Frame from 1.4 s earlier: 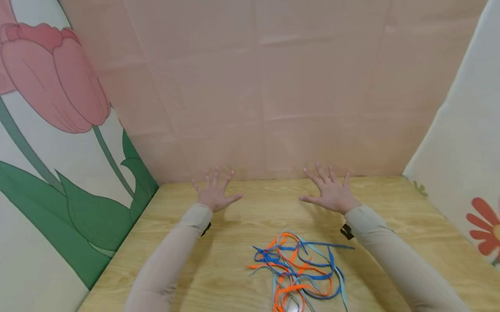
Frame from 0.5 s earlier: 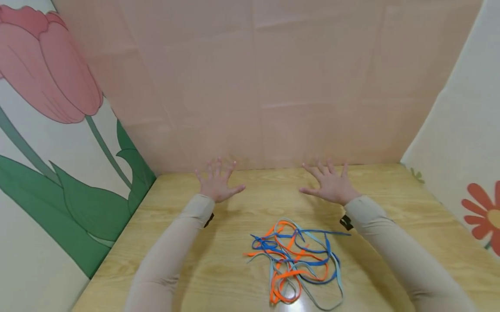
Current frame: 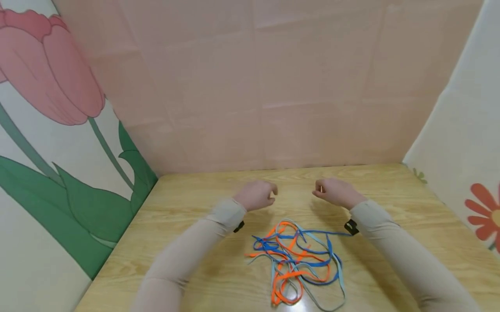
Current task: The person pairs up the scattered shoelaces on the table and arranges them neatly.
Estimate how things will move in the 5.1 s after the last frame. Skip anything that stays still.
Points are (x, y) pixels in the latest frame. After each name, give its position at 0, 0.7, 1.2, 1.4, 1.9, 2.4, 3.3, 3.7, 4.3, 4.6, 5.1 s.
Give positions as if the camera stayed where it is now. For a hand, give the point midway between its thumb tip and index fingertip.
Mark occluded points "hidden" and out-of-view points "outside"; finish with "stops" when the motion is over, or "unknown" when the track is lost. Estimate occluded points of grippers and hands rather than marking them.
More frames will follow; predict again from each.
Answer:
blue shoelace: (287, 257) (288, 256) (289, 258) (287, 258) (287, 258) (281, 251) (300, 229) (299, 235) (299, 236) (299, 236) (282, 194)
left hand: (285, 200) (311, 233) (295, 194) (283, 190) (269, 183) (271, 183) (269, 184) (266, 184) (267, 185) (264, 182) (216, 139)
right hand: (325, 195) (330, 194) (331, 205) (338, 224) (346, 235) (302, 259) (321, 226) (327, 220) (339, 238) (339, 242) (369, 150)

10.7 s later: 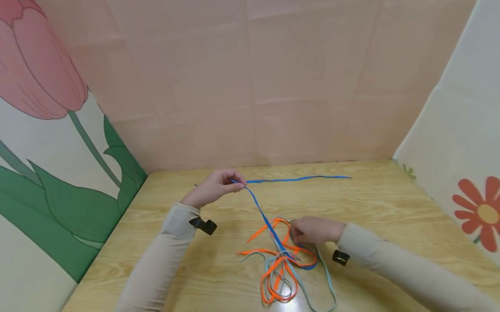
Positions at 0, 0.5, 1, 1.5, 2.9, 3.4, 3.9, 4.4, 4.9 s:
blue shoelace: (298, 264) (292, 261) (279, 245) (283, 246) (285, 246) (285, 245) (285, 246) (286, 247) (267, 241)
bunch of orange shoelaces: (280, 259) (280, 259) (280, 259) (280, 259) (280, 259) (280, 263) (280, 263) (285, 260) (278, 269)
right hand: (304, 243) (301, 233) (302, 203) (320, 225) unknown

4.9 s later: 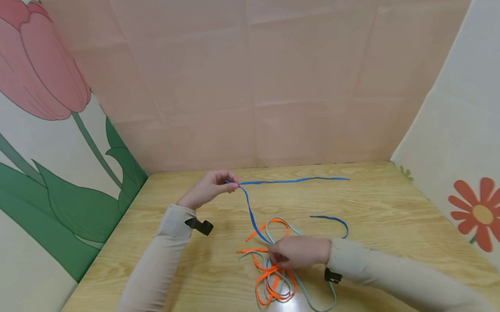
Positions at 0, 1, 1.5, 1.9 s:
blue shoelace: (266, 241) (285, 246) (279, 239) (282, 176)
left hand: (247, 186) (245, 186) (232, 173) (202, 151)
right hand: (286, 262) (326, 217) (334, 176) (385, 139)

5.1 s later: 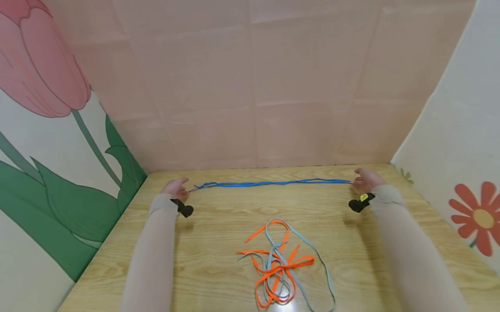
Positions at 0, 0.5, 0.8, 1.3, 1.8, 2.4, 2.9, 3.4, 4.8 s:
pale gray-blue shoelace: (277, 277) (277, 277) (277, 277) (277, 277) (276, 278) (271, 267) (272, 264) (272, 262) (275, 250)
left hand: (192, 180) (218, 168) (249, 176) (292, 239) (296, 236) (259, 161) (231, 151) (235, 154) (224, 149)

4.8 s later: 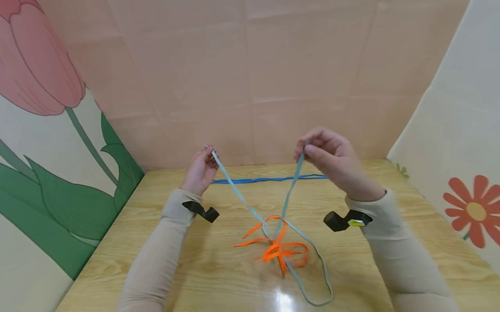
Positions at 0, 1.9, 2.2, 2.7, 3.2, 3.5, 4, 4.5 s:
pale gray-blue shoelace: (273, 245) (274, 217) (275, 218) (261, 213) (273, 231) (270, 244) stops
bunch of orange shoelaces: (275, 250) (275, 250) (275, 250) (275, 229) (274, 214) (281, 206) (285, 196) (277, 221)
left hand: (221, 147) (217, 164) stops
right hand: (312, 147) (318, 195) (281, 212) (276, 225) (278, 190) (290, 165) (292, 156) (292, 214)

